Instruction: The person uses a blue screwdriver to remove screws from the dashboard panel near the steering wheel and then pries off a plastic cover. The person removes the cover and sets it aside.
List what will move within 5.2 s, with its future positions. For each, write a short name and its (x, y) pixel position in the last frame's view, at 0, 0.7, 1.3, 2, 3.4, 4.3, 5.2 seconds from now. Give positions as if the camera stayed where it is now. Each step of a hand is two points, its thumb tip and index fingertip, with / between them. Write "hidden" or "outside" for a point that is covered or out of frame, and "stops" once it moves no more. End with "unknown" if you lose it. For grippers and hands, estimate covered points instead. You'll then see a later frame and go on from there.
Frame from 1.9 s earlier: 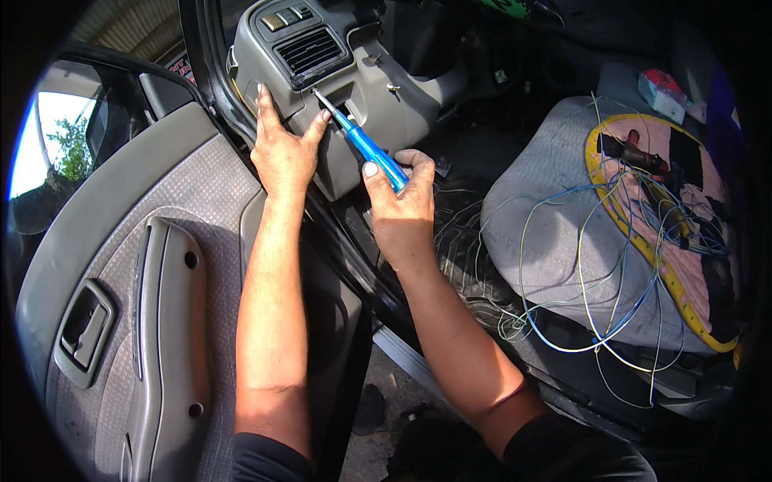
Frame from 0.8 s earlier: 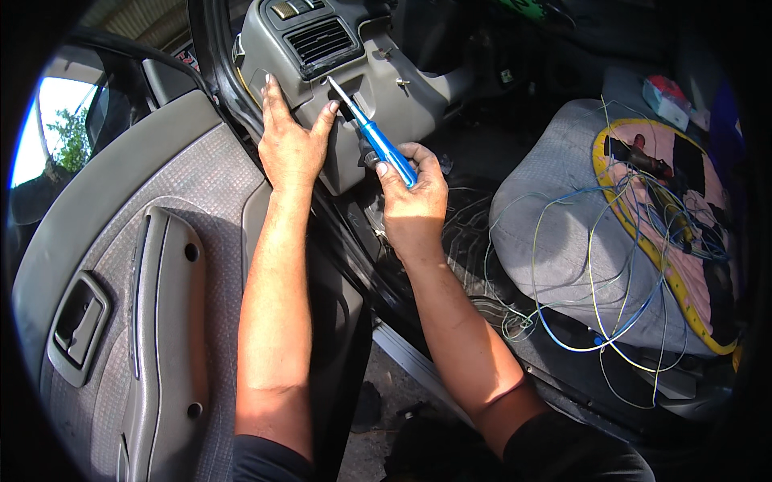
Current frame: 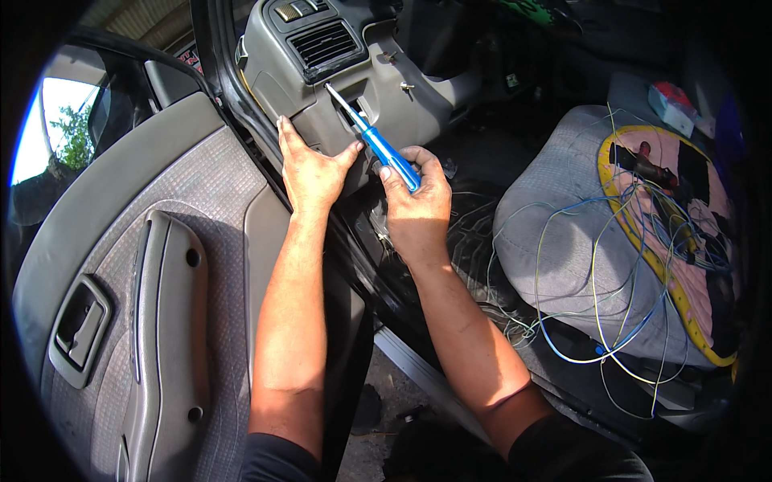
blue-handled screwdriver: (376, 141) (377, 144) (362, 142) (365, 129) hidden hidden hidden
left hand: (356, 145)/(280, 120) (356, 149)/(283, 122) (356, 146)/(280, 118) (360, 143)/(285, 117) (345, 105)/(346, 101) (348, 104)/(351, 98) (361, 115)/(367, 101)
right hand: (385, 167)/(399, 153) (393, 159)/(402, 161) (391, 157)/(385, 165) (378, 150)/(387, 143) (471, 263)/(481, 255) (471, 267)/(474, 264) (478, 266)/(481, 254)

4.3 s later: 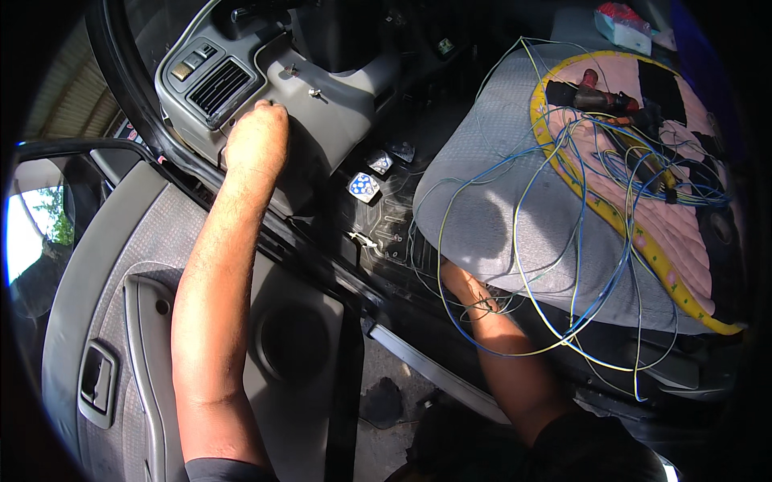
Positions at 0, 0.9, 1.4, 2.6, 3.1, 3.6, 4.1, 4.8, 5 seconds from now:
left hand: (282, 123)/(285, 115) (293, 131)/(295, 116) (466, 328)/(457, 312) (465, 334)/(463, 316) (461, 338)/(459, 320) (464, 336)/(458, 317) (466, 342)/(464, 323) (422, 262)/(417, 251) (407, 239)/(407, 239)
right hand: (452, 242)/(456, 238) (459, 240)/(461, 227) (461, 250)/(467, 229) (417, 89)/(433, 84) (438, 108)/(445, 102) (328, 230)/(335, 231) (433, 250)/(425, 250) (438, 222)/(433, 220) (434, 213)/(433, 210)

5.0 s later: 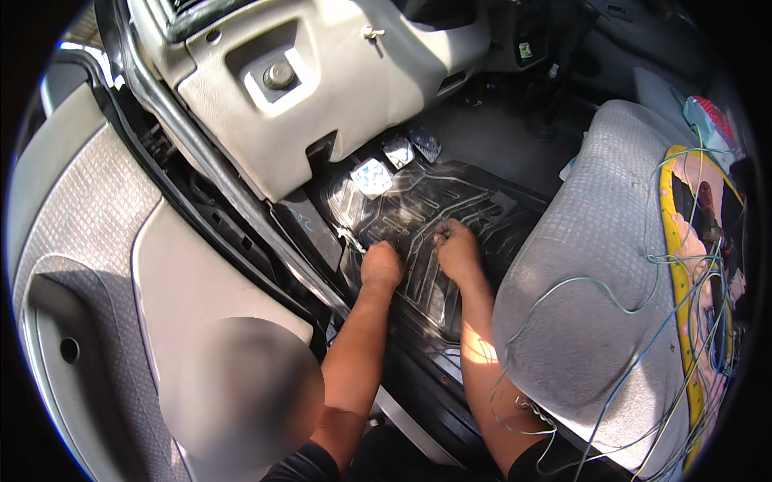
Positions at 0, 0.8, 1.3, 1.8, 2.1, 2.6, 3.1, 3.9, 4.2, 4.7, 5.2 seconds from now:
small metal screw: (442, 236) (390, 232) (400, 231) (393, 235) (393, 236) hidden hidden hidden hidden hidden hidden
left hand: (393, 253)/(392, 253) (383, 228)/(384, 224) (390, 232)/(388, 221) (381, 226)/(379, 220) (390, 230)/(378, 219) (307, 177)/(320, 167) (316, 189)/(324, 183) (299, 178)/(309, 174) (295, 165)/(307, 160) (286, 168)/(303, 161) (284, 170)/(306, 159)
right hand: (435, 234)/(434, 231) (402, 232)/(395, 228) (406, 231)/(400, 225) (401, 237)/(395, 231) (397, 237)/(390, 230) (314, 158)/(310, 157) (315, 156)/(313, 156) (318, 156)/(310, 162) (322, 145)/(312, 152) (311, 145)/(303, 150) (319, 150)/(311, 154)

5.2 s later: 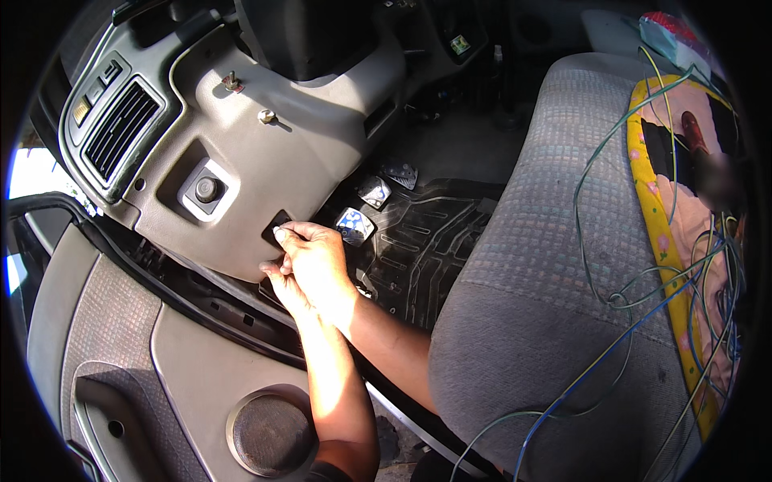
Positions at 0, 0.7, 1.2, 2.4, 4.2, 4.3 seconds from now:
left hand: (255, 253)/(271, 238) (256, 261)/(275, 241) (257, 261)/(275, 244) (285, 244)/(290, 230) (383, 303)/(377, 300) (382, 301)/(377, 297)
right hand: (279, 226)/(275, 230) (274, 229)/(269, 235) (274, 228)/(282, 248) (302, 207)/(302, 222) (388, 295)/(387, 297) (388, 294)/(387, 296)

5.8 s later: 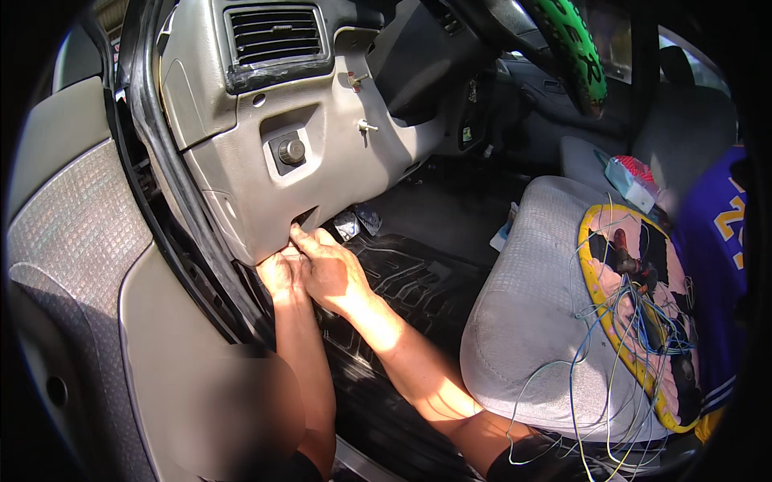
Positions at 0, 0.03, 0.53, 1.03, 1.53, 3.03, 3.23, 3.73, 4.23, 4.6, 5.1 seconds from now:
left hand: (272, 227)/(271, 217) (271, 225)/(270, 215) (263, 226)/(266, 221) (265, 241)/(270, 228) (267, 232)/(282, 220) (258, 232)/(274, 218) (256, 230)/(271, 219) (257, 232)/(274, 217) stops
right hand: (303, 256)/(294, 227) (303, 256)/(294, 226) (296, 258)/(291, 224) (289, 260)/(290, 224) stops

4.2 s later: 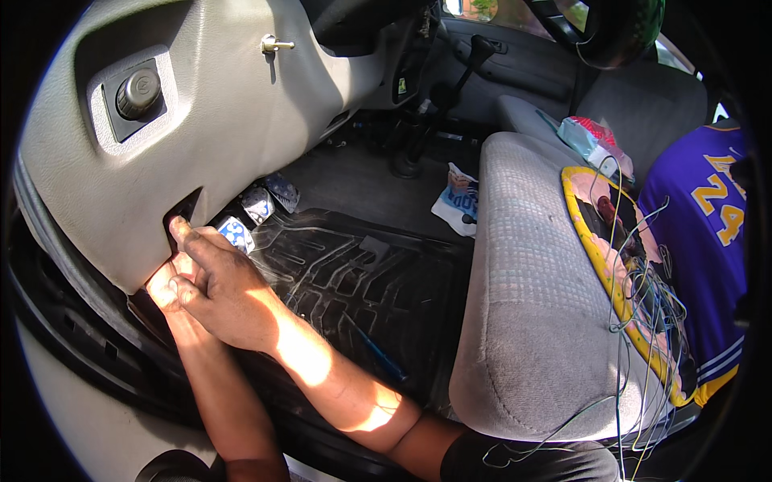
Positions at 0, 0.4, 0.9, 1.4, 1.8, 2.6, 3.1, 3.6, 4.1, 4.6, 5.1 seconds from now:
left hand: (151, 242)/(167, 217) (151, 240)/(166, 216) (150, 244)/(161, 216) (197, 246)/(181, 224) (189, 258)/(175, 231) (195, 247)/(179, 230) (171, 254)/(153, 231) (134, 245)/(129, 212) (138, 244)/(139, 207) (135, 244)/(140, 204) (145, 243)/(154, 211)
right hand: (180, 281)/(179, 221) (183, 283)/(183, 220) (182, 280)/(180, 219) (196, 274)/(188, 222) (181, 287)/(168, 244) (181, 287)/(174, 239) (185, 281)/(182, 219) stops

